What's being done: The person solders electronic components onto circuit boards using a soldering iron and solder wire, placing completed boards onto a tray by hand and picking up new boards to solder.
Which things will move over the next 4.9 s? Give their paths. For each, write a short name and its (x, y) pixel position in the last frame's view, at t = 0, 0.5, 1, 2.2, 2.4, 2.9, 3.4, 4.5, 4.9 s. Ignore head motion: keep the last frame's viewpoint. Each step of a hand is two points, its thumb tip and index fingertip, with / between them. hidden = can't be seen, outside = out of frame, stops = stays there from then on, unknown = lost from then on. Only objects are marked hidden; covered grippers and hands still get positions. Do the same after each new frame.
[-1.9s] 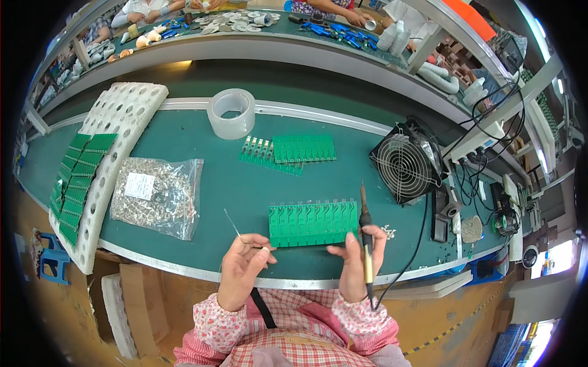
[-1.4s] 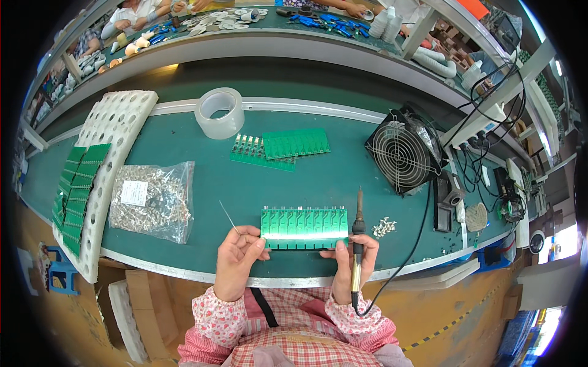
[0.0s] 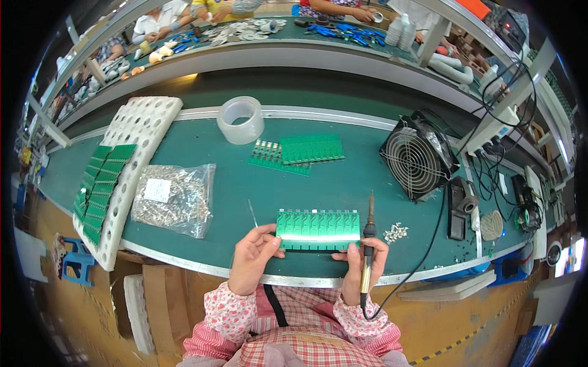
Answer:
soldering iron: (369, 240) (371, 239) (364, 238) (358, 241) (365, 240) (358, 246) (367, 249) (363, 238) (358, 237)
solder wire: (254, 217) (267, 214) hidden hidden hidden (324, 132) (253, 217) (262, 205) (257, 196)
green circuit board: (318, 230) (317, 235) (122, 138) (85, 168) (105, 145) stops
green circuit board: (311, 149) (311, 149) (311, 149) (311, 149) (311, 149) (326, 145) (319, 237) stops
left hand: (277, 240)/(279, 228) (281, 240)/(285, 239) (120, 159)/(123, 161) (117, 126)/(123, 128) (171, 92)/(183, 92) (321, 165)/(320, 134) (299, 249)/(320, 238) (302, 214)/(292, 219) (299, 211)/(289, 216)
right hand: (352, 246)/(364, 239) (358, 243)/(368, 235) (350, 242)/(360, 231) (350, 244)/(360, 237) (351, 244)/(361, 238) (343, 248)/(351, 242) (349, 252)/(362, 244) (362, 235)/(366, 230) (360, 231)/(360, 233)

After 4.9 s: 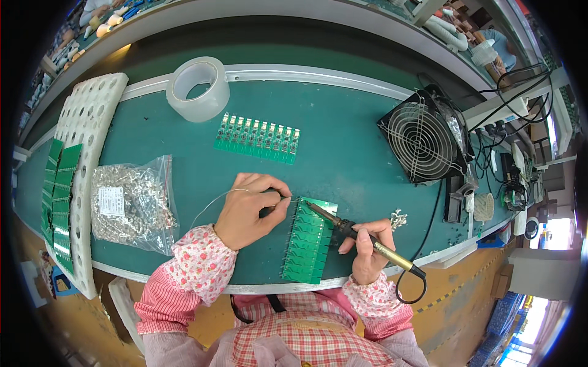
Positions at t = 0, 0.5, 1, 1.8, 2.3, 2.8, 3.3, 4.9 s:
soldering iron: (358, 235) (355, 234) (356, 235) (355, 234) (358, 233) (377, 241) (370, 236) (359, 242)
solder wire: (230, 191) (238, 196) (241, 199) (247, 199) (239, 196) (250, 179) (244, 198) (254, 210)
left hand: (284, 205)/(273, 211) (286, 207)/(276, 212) (289, 206)/(276, 212) (292, 207)/(280, 211) (291, 210)/(279, 211) (301, 203)/(294, 198) (285, 206)/(281, 207) (295, 213)/(293, 209)
right hand: (361, 229)/(359, 228) (356, 229)/(355, 227) (353, 230)/(353, 228) (352, 231)/(352, 227) (359, 232)/(359, 226) (368, 238)/(378, 234) (366, 230)/(369, 230) (354, 236)/(359, 235)

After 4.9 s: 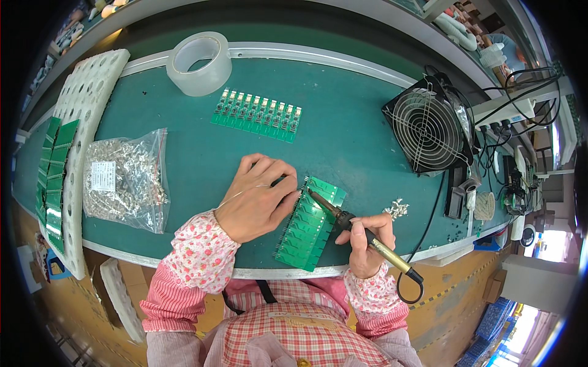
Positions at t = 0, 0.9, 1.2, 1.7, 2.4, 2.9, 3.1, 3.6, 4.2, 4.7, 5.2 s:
soldering iron: (358, 229) (359, 228) (367, 233) (358, 235) (356, 235) (356, 233) (356, 233) (370, 237) (356, 240) stops
solder wire: (248, 189) (249, 187) (240, 180) (243, 189) (247, 190) (249, 190) (249, 190) (241, 188) (245, 195) stops
left hand: (292, 195)/(290, 190) (293, 193)/(290, 188) (287, 191)/(284, 188) (286, 201)/(284, 197) (290, 201)/(289, 197) (293, 199)/(291, 195) (293, 199)/(292, 194) (288, 198)/(286, 194) (291, 208)/(291, 201) stops
right hand: (352, 223)/(358, 222) (353, 222)/(357, 220) (367, 229)/(371, 225) (355, 230)/(358, 230) (352, 228)/(355, 228) (350, 228)/(355, 227) (351, 228)/(354, 226) (368, 231)/(371, 228) (355, 232)/(358, 232) stops

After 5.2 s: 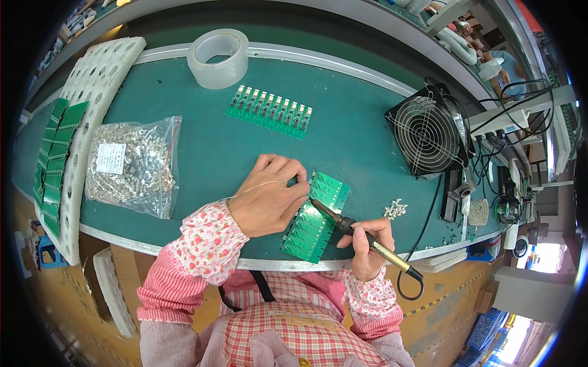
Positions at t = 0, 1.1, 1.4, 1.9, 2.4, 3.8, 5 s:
soldering iron: (358, 233) (337, 249) (340, 254) (358, 240) (355, 240) (353, 240) (351, 249)
solder wire: (255, 186) (268, 248) (237, 243) (208, 199) (208, 199) (215, 205) (215, 205)
left hand: (299, 200)/(300, 194) (310, 260)/(313, 248) (287, 264)/(279, 263) (279, 211)/(265, 220) (281, 212)/(267, 221) (286, 210)/(271, 222) (284, 216)/(270, 224)
right hand: (357, 228)/(359, 227) (320, 258)/(326, 249) (325, 264)/(328, 260) (359, 234)/(359, 234) (353, 234)/(356, 233) (353, 236)/(355, 235) (350, 245)/(353, 243)

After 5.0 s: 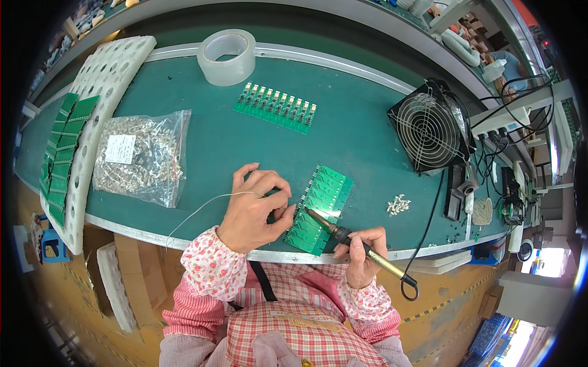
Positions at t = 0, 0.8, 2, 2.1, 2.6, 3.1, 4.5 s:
solder wire: (221, 195) (222, 196) (228, 199) (228, 199) (226, 198) (228, 201) (232, 204)

